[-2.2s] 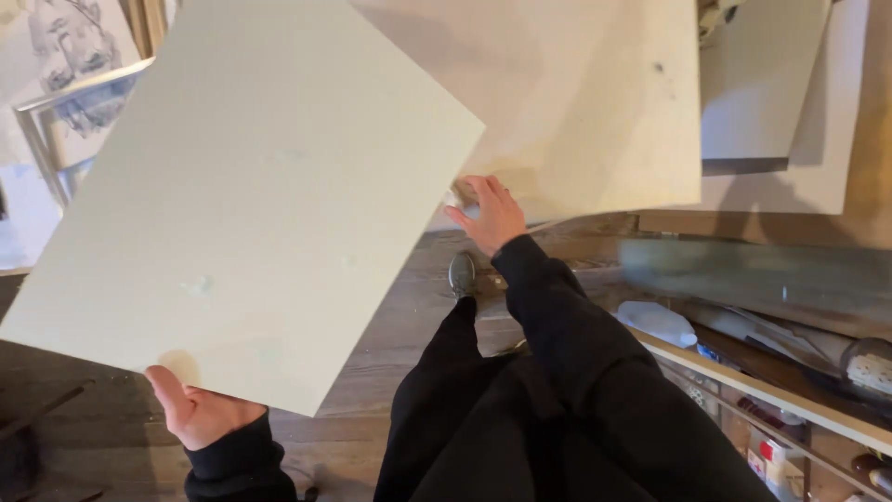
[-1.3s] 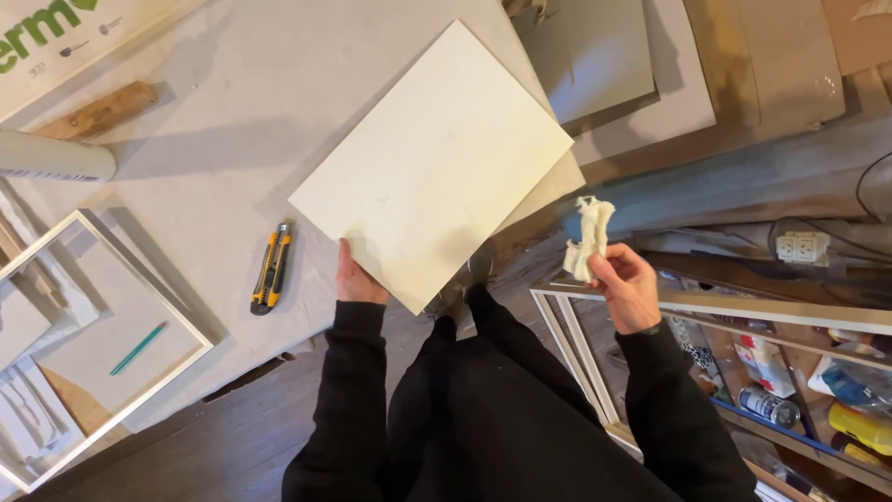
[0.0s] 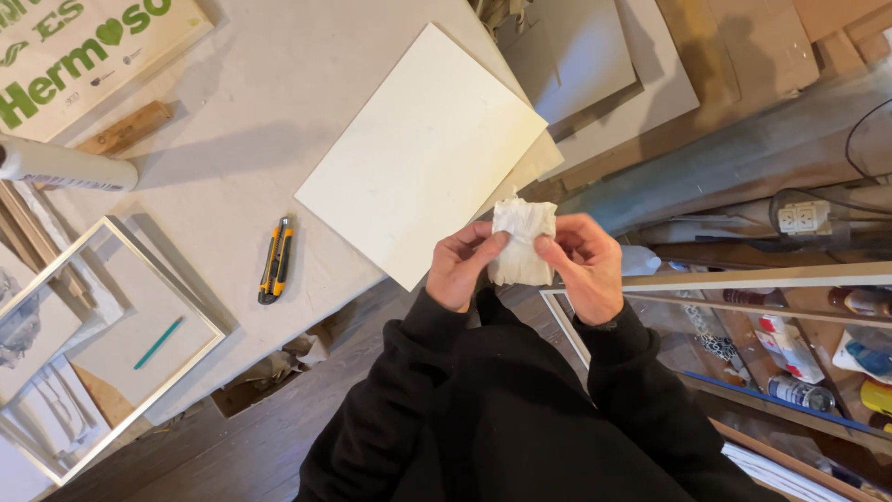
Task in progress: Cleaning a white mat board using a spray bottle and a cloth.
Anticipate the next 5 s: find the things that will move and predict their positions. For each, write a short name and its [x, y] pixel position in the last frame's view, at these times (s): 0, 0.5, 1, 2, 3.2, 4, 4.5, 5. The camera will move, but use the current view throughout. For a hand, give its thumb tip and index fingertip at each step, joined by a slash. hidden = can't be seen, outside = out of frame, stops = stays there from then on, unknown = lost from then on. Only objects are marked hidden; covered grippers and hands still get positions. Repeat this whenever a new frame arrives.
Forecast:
white mat board: [421, 156] [421, 156] [421, 156] [410, 155] [412, 156] [407, 163] [409, 168] [408, 170]
crumpled white cloth: [523, 241] [502, 268] [487, 277] [467, 88] [407, 207] [494, 120] [421, 211] [401, 254]
left hand: [500, 239]/[510, 231] [482, 267]/[489, 243] [494, 281]/[490, 270] [418, 305]/[410, 292] [424, 312]/[416, 292] [423, 316]/[413, 297] [422, 307]/[414, 288] [452, 361]/[448, 346]
right hand: [540, 241]/[543, 229] [528, 277]/[524, 244] [500, 266]/[500, 239] [499, 105]/[481, 94] [444, 223]/[424, 215] [522, 132]/[502, 114] [458, 225]/[440, 215] [438, 260]/[423, 250]

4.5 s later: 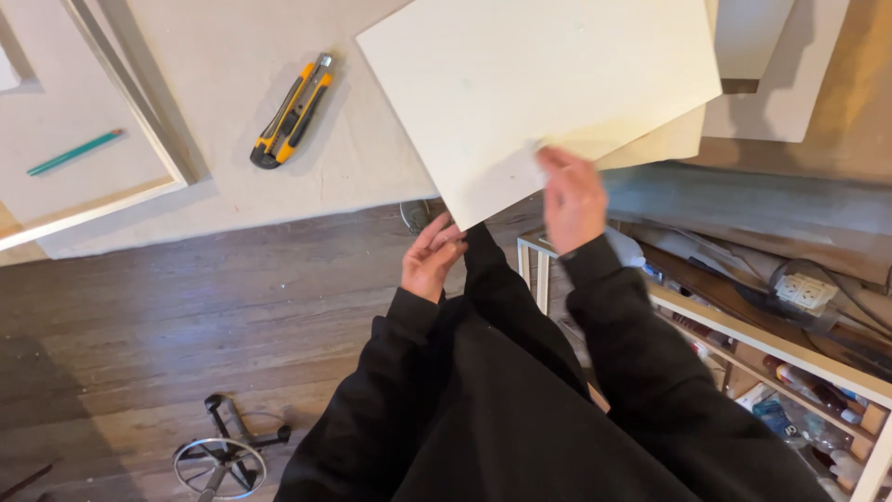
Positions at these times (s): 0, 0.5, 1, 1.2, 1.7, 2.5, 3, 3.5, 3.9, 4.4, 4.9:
white mat board: [537, 77] [537, 79] [534, 70] [540, 79] [543, 75] [549, 81] [552, 80] [549, 109] [547, 106] [541, 121] [550, 115]
crumpled white cloth: [539, 151] [497, 197] [693, 60] [705, 42] [706, 38] [463, 180] [656, 61] [628, 15] [429, 260] outside [461, 152]
left hand: [451, 247]/[447, 218] [445, 304]/[445, 285] [458, 241]/[463, 230] [471, 251]/[476, 243] [478, 252]/[480, 244] [487, 260]/[483, 236] [491, 257]/[488, 234] [510, 283]/[506, 261] [507, 290]/[505, 277] [524, 293]/[518, 272] [525, 291]/[516, 271]
right hand: [551, 179]/[539, 157] [514, 213]/[502, 193] [701, 61]/[704, 34] [716, 45]/[726, 26] [699, 48]/[708, 37] [480, 209]/[463, 184] [666, 79]/[662, 57] [645, 41]/[628, 20] [467, 270]/[438, 256] outside [502, 147]/[474, 153]

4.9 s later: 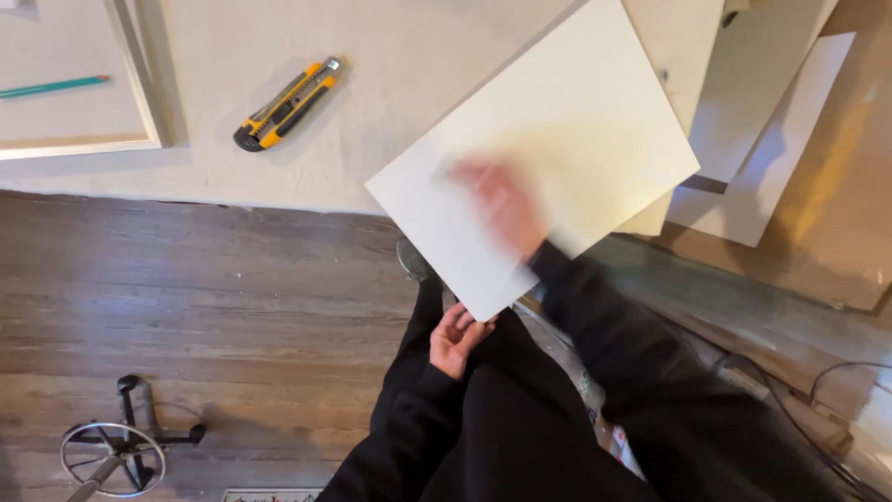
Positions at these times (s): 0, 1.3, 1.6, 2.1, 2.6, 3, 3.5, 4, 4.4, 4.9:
white mat board: [535, 160] [525, 168] [538, 157] [527, 171] [527, 178] [531, 188] [539, 161] [542, 165] [534, 172] [531, 177]
crumpled white cloth: [443, 173] [591, 39] [586, 61] [579, 94] [623, 109] [373, 333] [549, 135] [558, 105] [683, 106] [485, 241]
left hand: [479, 324]/[474, 303] [480, 329]/[476, 301] [482, 325]/[481, 317] [479, 334]/[477, 304] [476, 331]/[475, 307] [455, 331]/[464, 327] [459, 326]/[464, 304] [460, 329]/[462, 307] [455, 327]/[453, 305] [410, 345]/[401, 320]
right hand: [483, 177]/[456, 177] [586, 67]/[576, 38] [378, 220]/[366, 204] [608, 106]/[598, 94] [632, 134]/[627, 112] [410, 342]/[388, 331] [570, 163]/[556, 141] [575, 127]/[557, 110] [698, 117]/[702, 73] [498, 251]/[484, 203]

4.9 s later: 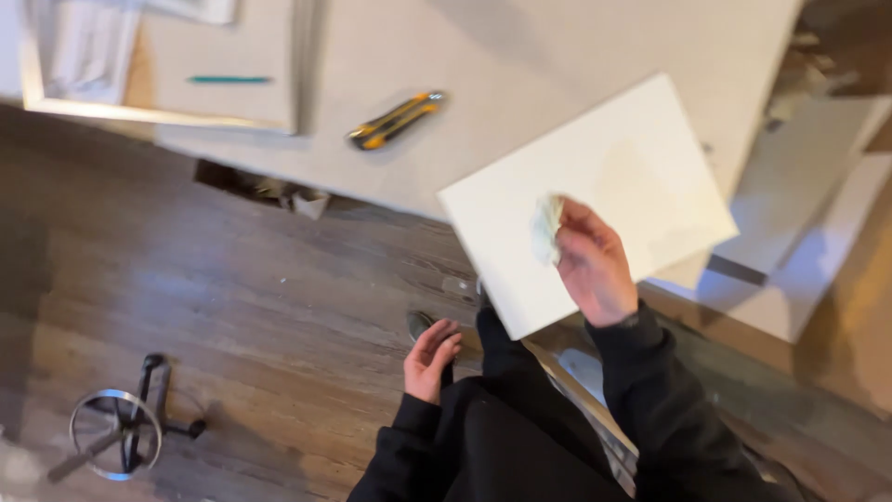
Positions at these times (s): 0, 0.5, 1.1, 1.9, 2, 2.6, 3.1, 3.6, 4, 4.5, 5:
white mat board: [588, 206] [588, 206] [588, 206] [571, 208] [570, 209] [577, 197] [579, 202] [583, 204] stops
crumpled white cloth: [549, 230] [427, 394] [580, 325] [693, 191] [696, 189] [714, 182] [705, 165] [696, 148] [688, 135] hidden hidden
left hand: [448, 341]/[444, 318] [414, 389]/[399, 386] [532, 350]/[539, 323] [481, 321]/[485, 308] [482, 320]/[487, 304] [492, 318]/[492, 298] [489, 324]/[491, 300] [492, 332]/[492, 305] [497, 329]/[499, 301] [491, 337]/[493, 309] [495, 337]/[496, 309]
right hand: [560, 240]/[553, 199] [448, 386]/[466, 360] [590, 336]/[593, 319] [629, 255]/[628, 228] [602, 267]/[602, 244] [623, 244]/[618, 232] [626, 226]/[627, 212] [574, 234]/[573, 217] [550, 221]/[557, 209] [548, 183]/[546, 172] [533, 181]/[525, 166]

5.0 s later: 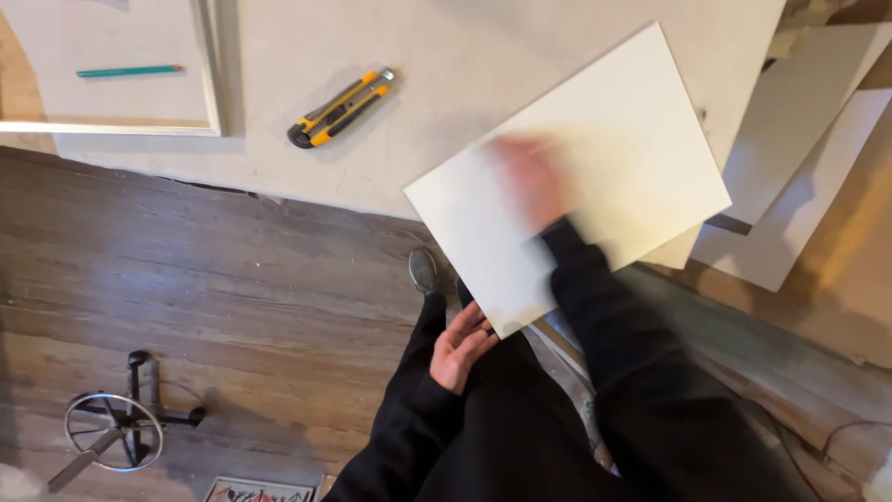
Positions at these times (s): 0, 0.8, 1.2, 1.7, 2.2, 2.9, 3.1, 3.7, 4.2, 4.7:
crumpled white cloth: hidden [505, 170] [529, 199] [481, 222] [436, 243] hidden hidden hidden [622, 39] hidden
left hand: [481, 335]/[480, 303] [487, 336]/[487, 301] [458, 319]/[484, 300] [442, 311]/[479, 296] [434, 312]/[480, 299] [441, 316]/[483, 304] [438, 318]/[481, 305] [435, 318]/[476, 307] [429, 319]/[470, 308] [431, 310]/[472, 300]
right hand: [511, 166]/[502, 149] [526, 184]/[517, 168] [539, 204]/[528, 193] [526, 221]/[516, 205] [474, 254]/[454, 240] [504, 151]/[513, 136] [559, 130]/[554, 117] [555, 143]/[551, 124] [608, 81]/[599, 69] [563, 169]/[557, 153]

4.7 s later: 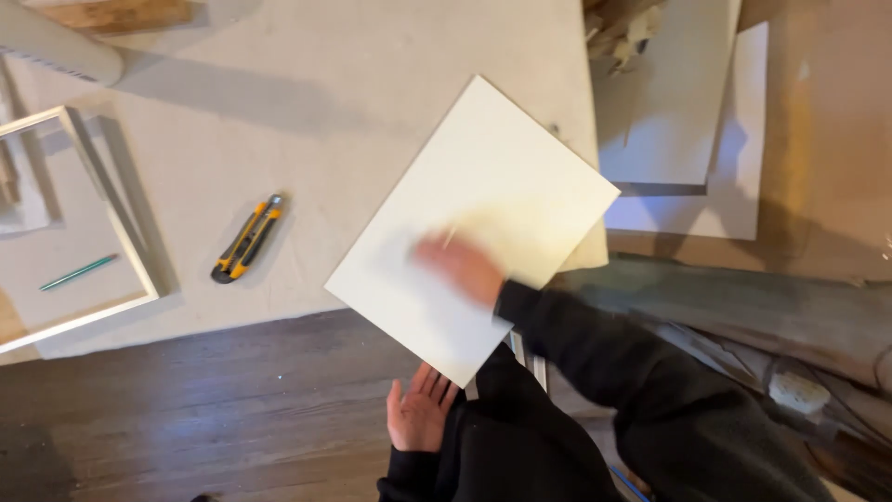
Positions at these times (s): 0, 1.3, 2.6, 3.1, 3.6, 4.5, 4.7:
white mat board: [471, 234] [475, 230] [474, 228] [472, 229] [471, 243] [161, 485] outside
crumpled white cloth: hidden hidden [389, 281] [370, 260] [679, 146] [525, 183] [488, 191]
left hand: [393, 380]/[433, 357] [390, 378]/[435, 356] [392, 381]/[433, 358] [400, 378]/[429, 359] [426, 359]/[416, 331] outside outside
right hand: [458, 215]/[451, 202] [514, 330]/[504, 320] [406, 255]/[398, 252] [392, 238]/[378, 235] [686, 149]/[693, 130] unknown

